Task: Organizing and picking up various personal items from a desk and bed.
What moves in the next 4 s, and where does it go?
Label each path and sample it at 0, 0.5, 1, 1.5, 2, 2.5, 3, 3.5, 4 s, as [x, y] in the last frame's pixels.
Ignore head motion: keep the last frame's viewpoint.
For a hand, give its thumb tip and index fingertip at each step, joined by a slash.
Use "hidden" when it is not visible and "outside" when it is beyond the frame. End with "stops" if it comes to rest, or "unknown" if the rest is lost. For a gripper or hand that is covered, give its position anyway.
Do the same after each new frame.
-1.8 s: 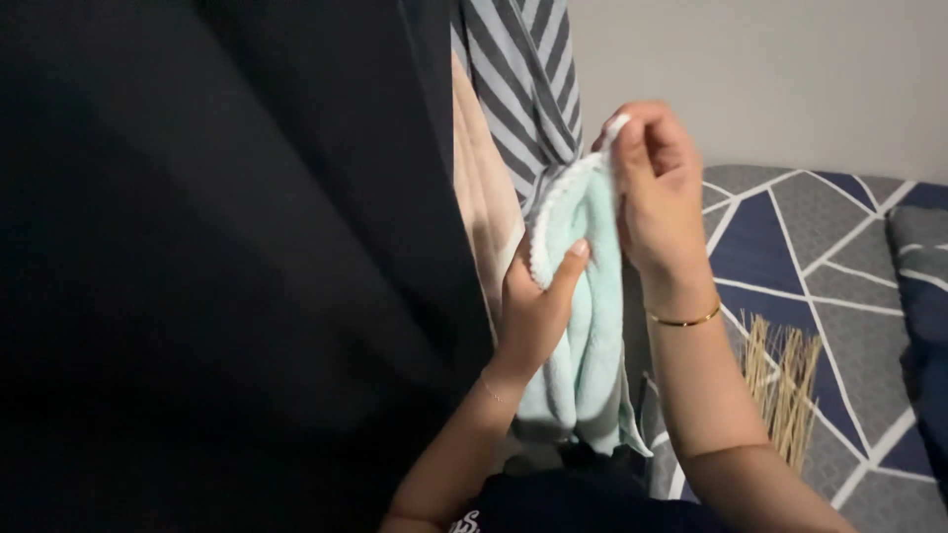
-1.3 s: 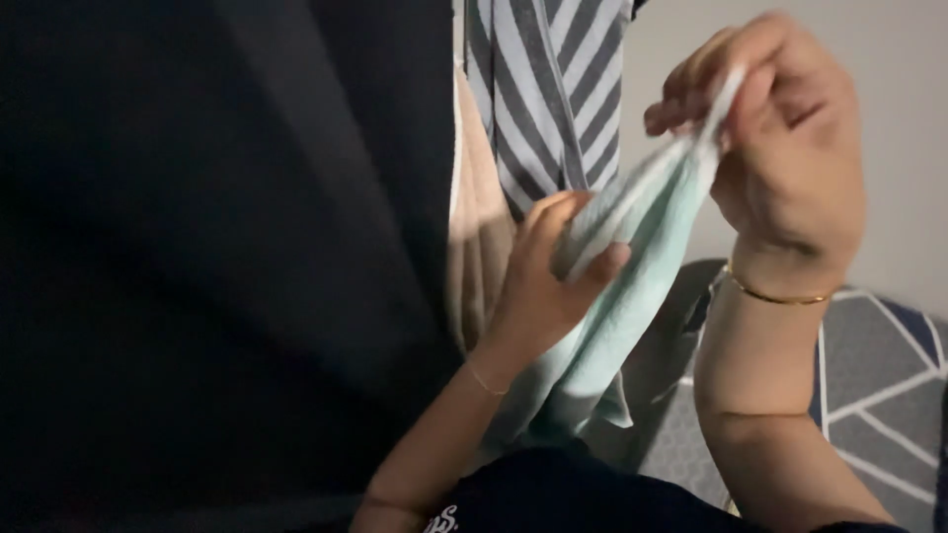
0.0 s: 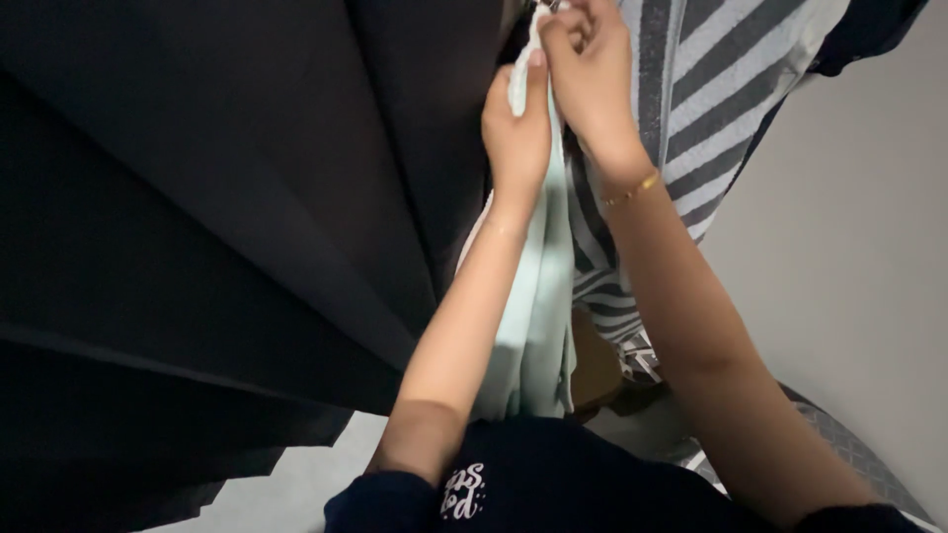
mint green towel: [536, 266] [531, 267] [528, 255] [529, 254] [529, 253] [515, 227] [499, 237] [479, 242] [454, 303]
left hand: [536, 58]/[545, 78] [521, 31]/[520, 36] [512, 38]/[511, 30] [532, 8]/[531, 9] [548, 16]/outside [525, 174]/[522, 164] [496, 285]/[481, 267] [451, 315]/[409, 279] [377, 428]/[373, 413]
right hand: [547, 18]/[552, 4] outside outside outside/[544, 0] outside [535, 199]/[559, 179] [465, 385]/[462, 370] [467, 340]/[494, 316] [396, 452]/[382, 440]

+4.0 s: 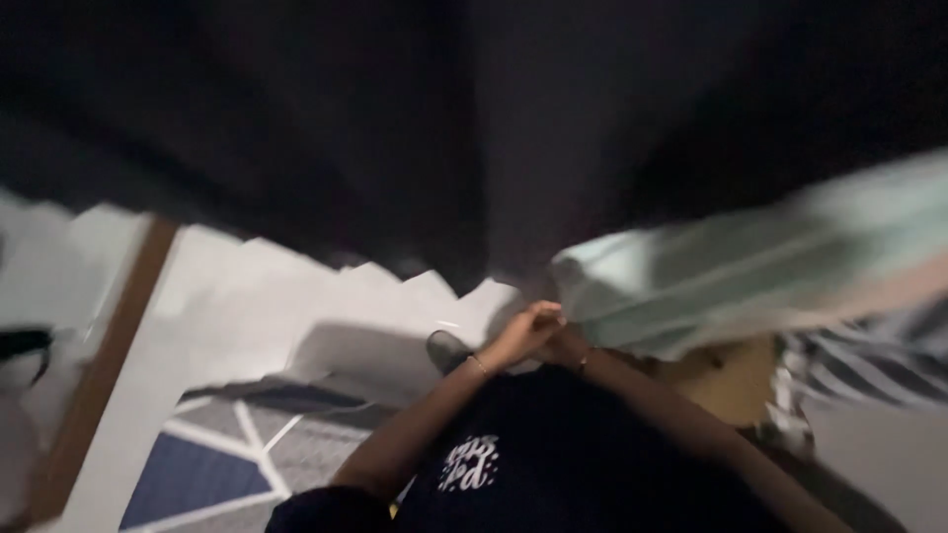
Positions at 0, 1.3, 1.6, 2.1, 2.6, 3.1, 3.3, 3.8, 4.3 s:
left hand: [560, 323]/[560, 306] [53, 386]/[66, 370] [21, 437]/[30, 423] outside outside outside outside outside outside
right hand: [528, 339]/[521, 321] [68, 305]/[75, 306] [6, 369]/[12, 370] outside outside outside outside outside outside

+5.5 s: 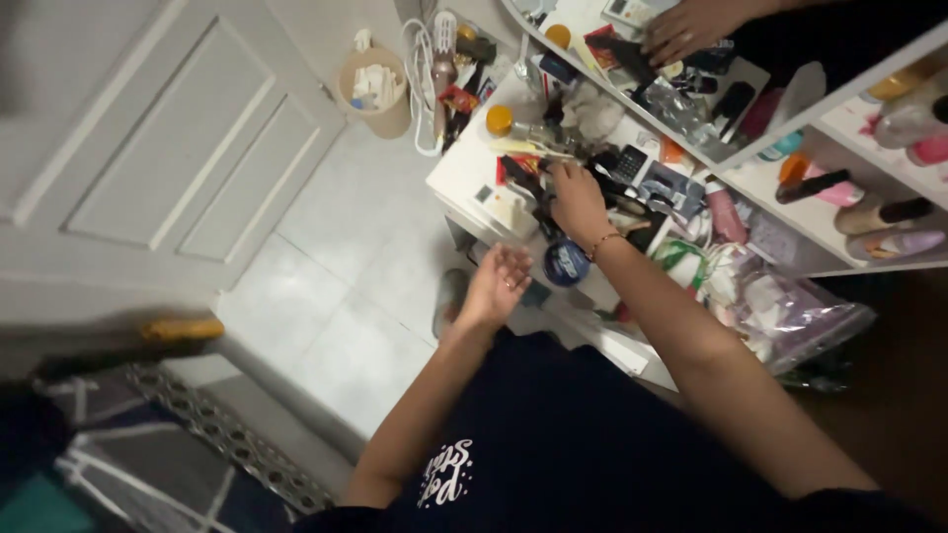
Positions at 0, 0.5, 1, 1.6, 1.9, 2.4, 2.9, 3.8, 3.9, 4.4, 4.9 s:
dark olive wristwatch: hidden [554, 128] [505, 56] [451, 65] [467, 74] hidden hidden hidden hidden hidden hidden
black wristwatch: [536, 200] [536, 200] [536, 200] [533, 175] [541, 185] [548, 192] [538, 177] [525, 184] [526, 177] [547, 118] [499, 96]
left hand: [498, 247]/[510, 251] [471, 157]/[482, 168] [485, 126]/[481, 112] [461, 81]/[446, 64] [467, 91]/[467, 76] [437, 151]/[440, 131] [479, 182]/[485, 150] [472, 191]/[482, 167] [472, 190]/[482, 166] [517, 183]/[519, 144] [496, 104]/[501, 96]
right hand: [556, 195]/[551, 167] [548, 146]/[552, 124] [484, 52]/[518, 28] [522, 169]/[539, 162] [546, 177]/[557, 173] [620, 204]/[626, 203] [559, 174]/[573, 157] [526, 192]/[539, 176] [527, 186]/[540, 174] [545, 131]/[561, 114] [514, 74]/[531, 70]

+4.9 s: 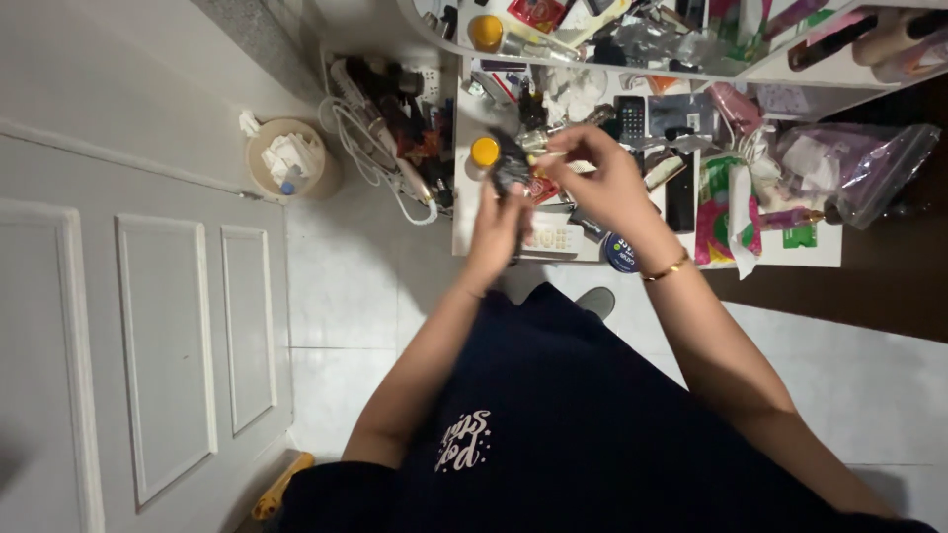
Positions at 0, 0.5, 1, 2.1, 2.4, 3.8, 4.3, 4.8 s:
black wristwatch: [511, 172] [374, 66] [383, 118] stops
cream plastic comb: [579, 174] [579, 174] [579, 174] [512, 160] [450, 174] [440, 80] [440, 80] hidden
left hand: [519, 186]/[509, 167] [379, 69]/[392, 76] [396, 124]/[395, 134] [453, 219]/[447, 203] [472, 189]/[485, 186] [489, 232]/[475, 214] [567, 257]/[566, 242] [549, 271]/[539, 262]
right hand: [544, 164]/[554, 146] [648, 190]/[642, 191] [589, 188]/[587, 170] [542, 164]/[539, 150] [487, 220]/[486, 198] [566, 264]/[566, 252] [589, 256]/[593, 231] [554, 264]/[569, 233]

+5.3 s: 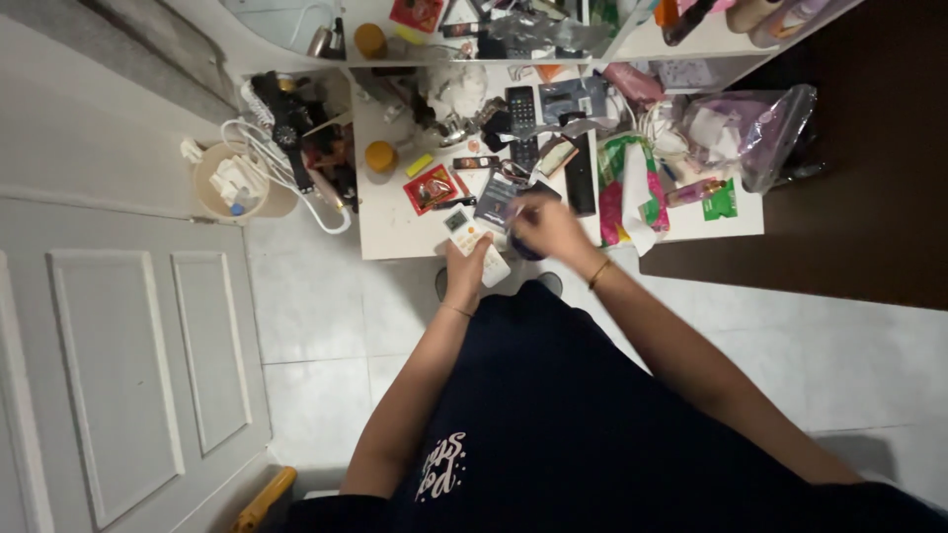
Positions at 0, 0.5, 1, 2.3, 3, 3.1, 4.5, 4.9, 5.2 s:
white remote control: [474, 244] [471, 252] [459, 236] [471, 225] [463, 226] [484, 249] hidden hidden hidden
black remote with buttons: [521, 121] [521, 121] [521, 121] [516, 109] [502, 138] [501, 171] outside outside outside
glossy black remote: [579, 178] [579, 178] [579, 178] [524, 99] [515, 137] [512, 171] outside outside outside
clear silvery plastic wrapper: [575, 101] [566, 94] [419, 202] stops
left hand: [488, 233]/[485, 228] [489, 245]/[473, 241] [477, 232]/[461, 230] [493, 229]/[482, 226] [457, 197]/[481, 212] [474, 198]/[507, 208] outside outside outside
right hand: [510, 220]/[511, 211] [544, 133]/[543, 111] [481, 156]/[475, 138] [512, 132]/[540, 113] [497, 179]/[540, 149] [492, 215]/[534, 176] outside outside outside

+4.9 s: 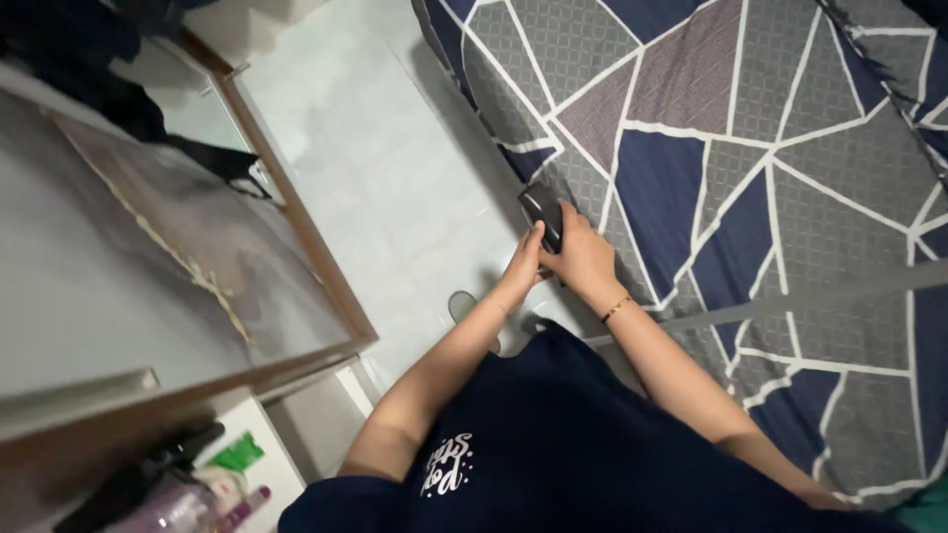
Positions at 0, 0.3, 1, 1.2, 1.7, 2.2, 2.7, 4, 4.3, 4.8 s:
white remote control: hidden hidden [604, 98] [629, 91] [637, 54] [629, 80] [622, 76] hidden hidden hidden
black remote with buttons: [538, 219] [534, 174] [613, 105] [642, 96] [660, 53] [665, 79] [665, 79] hidden hidden hidden
glossy black remote: [545, 215] [543, 172] [623, 97] [653, 90] [667, 51] [665, 79] [665, 79] hidden hidden hidden
left hand: [537, 224]/[552, 227] [520, 187]/[532, 196] [518, 140]/[527, 144] [539, 112]/[547, 121] [561, 98]/[565, 109] [534, 107]/[538, 120] [495, 137]/[499, 139] outside/[316, 515] outside outside
right hand: [535, 247]/[563, 199] [537, 209]/[560, 153] [602, 101]/[624, 94] [632, 92]/[645, 96] [635, 62]/[661, 42] [625, 87]/[642, 71] [572, 76]/[578, 65] [300, 472]/[299, 476] outside outside

